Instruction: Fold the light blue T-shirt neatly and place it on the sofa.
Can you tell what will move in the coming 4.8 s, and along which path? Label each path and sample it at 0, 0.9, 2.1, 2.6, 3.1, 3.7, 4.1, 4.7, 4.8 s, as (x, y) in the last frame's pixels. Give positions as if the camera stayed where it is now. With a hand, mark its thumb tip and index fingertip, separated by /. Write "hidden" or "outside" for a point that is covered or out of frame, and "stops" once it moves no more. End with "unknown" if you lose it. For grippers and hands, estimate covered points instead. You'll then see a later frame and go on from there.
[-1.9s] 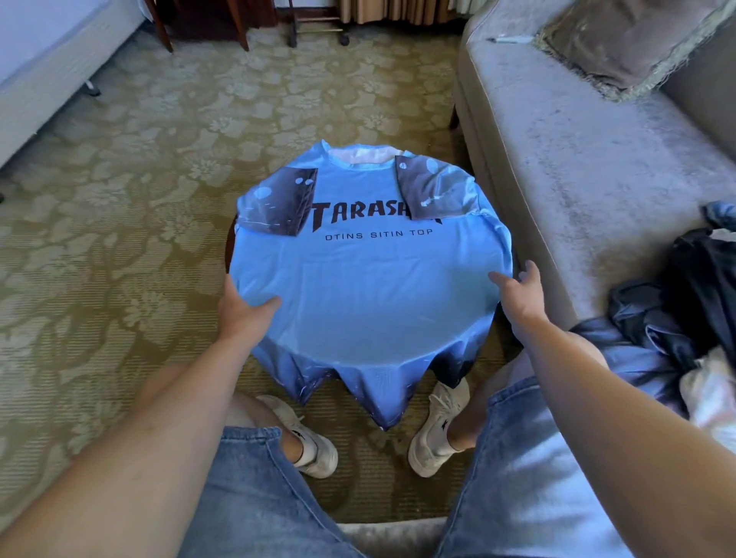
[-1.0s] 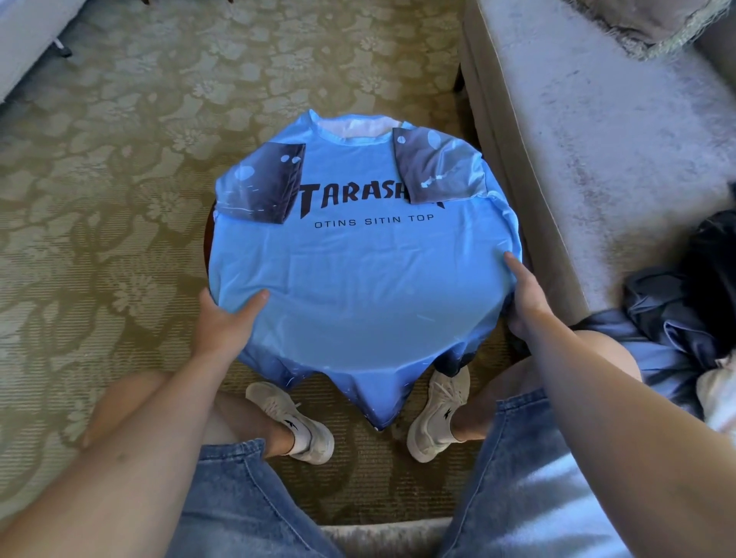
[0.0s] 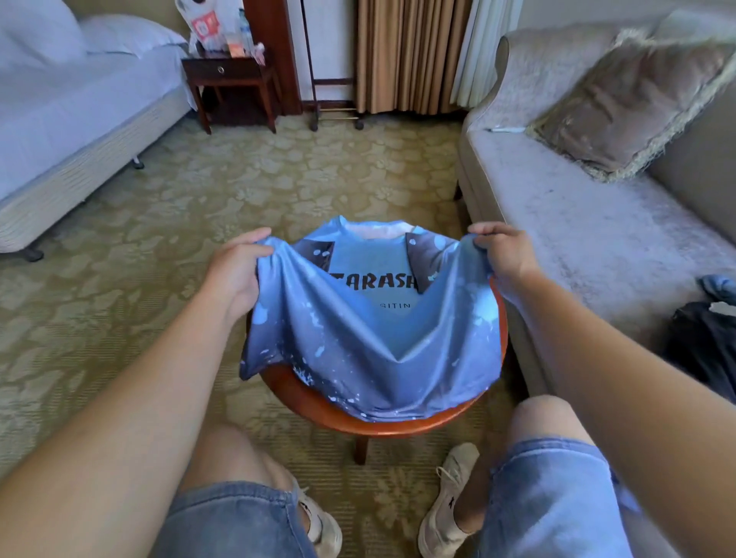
light blue T-shirt: (374, 322) (371, 291) (372, 309) (388, 342) (384, 370) (385, 310) (387, 293) (383, 304) (380, 301)
left hand: (273, 255)/(275, 234) (293, 315)/(266, 297) (274, 289)/(278, 261) (270, 284)/(269, 324) (228, 327)/(236, 339) (222, 203)/(227, 209) (249, 193)/(254, 202) (310, 253)/(287, 242) (311, 264)/(287, 250)
right hand: (471, 244)/(466, 230) (465, 291)/(472, 308) (504, 285)/(488, 268) (526, 279)/(521, 296) (538, 321)/(527, 332) (556, 222)/(542, 227) (525, 199)/(518, 206) (446, 240)/(461, 229) (420, 259)/(436, 245)

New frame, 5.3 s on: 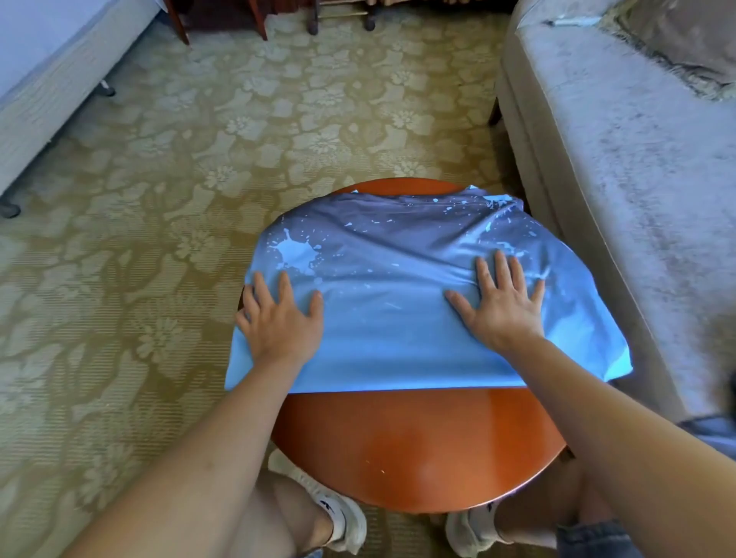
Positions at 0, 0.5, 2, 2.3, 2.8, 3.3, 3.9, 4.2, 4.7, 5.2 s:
light blue T-shirt: (408, 297) (407, 297) (390, 315) (423, 320) (423, 304) (423, 308) (430, 300) (435, 302) (419, 342) (425, 345)
left hand: (314, 292)/(278, 270) (302, 292)/(267, 273) (294, 263)/(299, 209) (425, 292)/(414, 235) (533, 318)/(499, 260) (413, 336)/(371, 300) (410, 330)/(376, 287) (400, 327)/(377, 276) (368, 331)/(324, 291) (364, 338)/(299, 301)
right hand: (449, 289)/(481, 257) (450, 292)/(481, 258) (455, 308)/(461, 290) (527, 301)/(508, 309) (542, 293)/(501, 309) (507, 326)/(509, 294) (501, 260)/(537, 217) (445, 312)/(463, 276) (452, 348)/(470, 320) (509, 319)/(542, 287)

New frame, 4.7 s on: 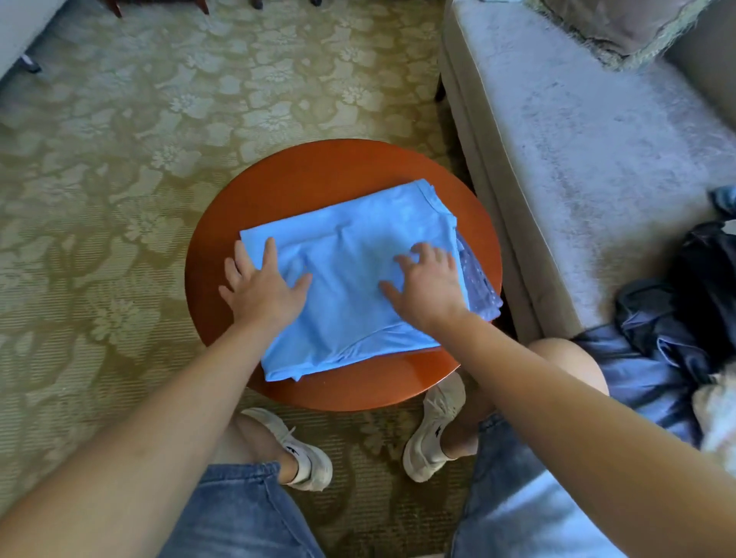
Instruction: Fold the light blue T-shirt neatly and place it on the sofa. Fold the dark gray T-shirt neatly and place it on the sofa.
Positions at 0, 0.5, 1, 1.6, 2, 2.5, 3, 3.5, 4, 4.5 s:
light blue T-shirt: (357, 280) (364, 284) (361, 284) (369, 295) (428, 283) (598, 305) outside outside outside outside
dark gray T-shirt: (707, 282) (707, 282) (707, 282) (707, 282) (707, 282) (707, 282) (707, 282) (707, 282) (707, 282) outside
left hand: (308, 270)/(267, 238) (306, 277)/(244, 249) (302, 258)/(266, 226) (303, 267)/(274, 243) (363, 239)/(333, 192) (573, 232)/(552, 157) outside outside outside (711, 311)/(688, 271)
right hand: (381, 278)/(398, 255) (431, 253)/(460, 225) (432, 248)/(452, 203) (472, 275)/(459, 237) (558, 279)/(572, 233) outside outside outside outside outside

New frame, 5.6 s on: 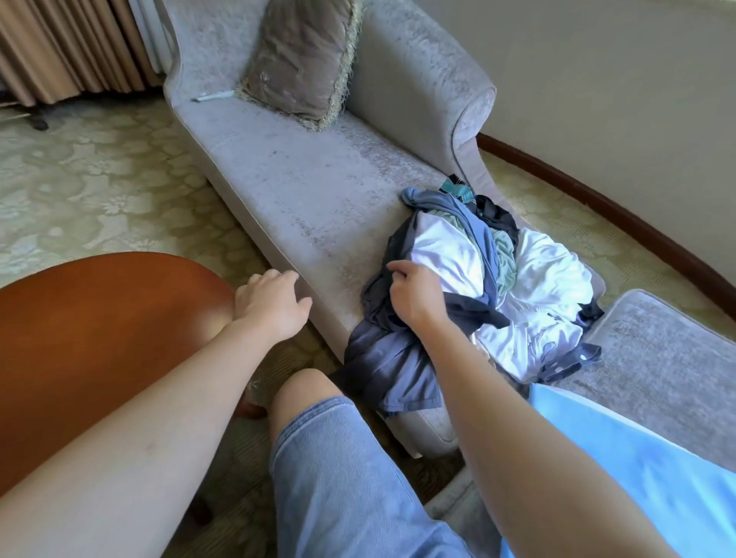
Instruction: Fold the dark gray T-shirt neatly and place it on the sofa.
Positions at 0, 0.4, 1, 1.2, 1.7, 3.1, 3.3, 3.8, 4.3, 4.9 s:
dark gray T-shirt: (420, 297) (356, 281) outside outside (39, 375) outside outside (11, 426) (37, 420) (25, 421)
left hand: (309, 292)/(294, 272) (223, 265)/(205, 243) outside outside outside outside outside outside outside outside
right hand: (401, 272)/(390, 260) (308, 185)/(293, 167) unknown

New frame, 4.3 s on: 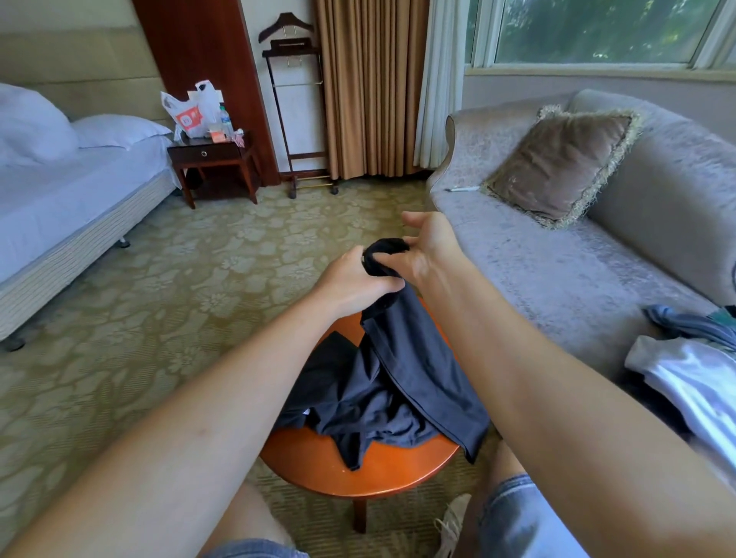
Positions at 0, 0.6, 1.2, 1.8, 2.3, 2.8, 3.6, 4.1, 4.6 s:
dark gray T-shirt: (385, 380) (376, 377) (361, 357) (367, 372) (347, 353) (352, 333) (397, 326) (397, 345) (377, 292)
left hand: (403, 279)/(385, 260) (341, 260)/(356, 253) (315, 205)/(316, 202) (390, 307)/(402, 279) (335, 265)/(321, 245) (303, 243)/(287, 227) (316, 223)/(318, 208) (295, 195)/(289, 222) (196, 59)/(204, 71)
right hand: (392, 221)/(387, 239) (393, 262)/(389, 246) (396, 298)/(398, 308) (389, 291)/(392, 307) (409, 347)/(399, 342) (444, 239)/(444, 244) (489, 176)/(476, 181) (466, 192)/(462, 211) (487, 56)/(475, 91)

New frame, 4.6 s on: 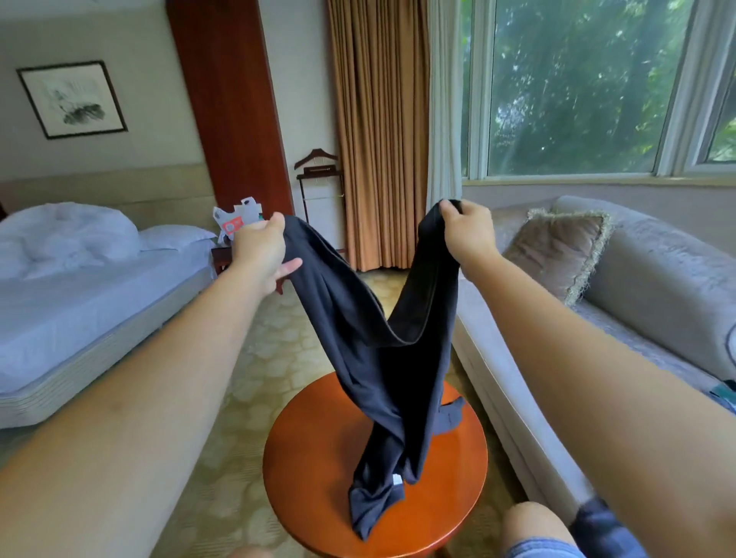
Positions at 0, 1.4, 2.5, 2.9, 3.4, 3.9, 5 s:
dark gray T-shirt: (391, 368) (353, 303) (386, 479) (386, 479) (386, 488) (394, 488) (432, 496)
left hand: (277, 210)/(280, 215) (262, 247)/(264, 242) (304, 460)/(286, 474) (352, 454)/(335, 430) (345, 444)/(328, 426) (360, 468)/(340, 445) (299, 437)/(277, 424)
right hand: (445, 201)/(440, 219) (451, 233)/(446, 225) (509, 438)/(520, 449) (407, 446)/(417, 424) (387, 439)/(400, 417) (405, 463)/(419, 437) (352, 448)/(367, 425)

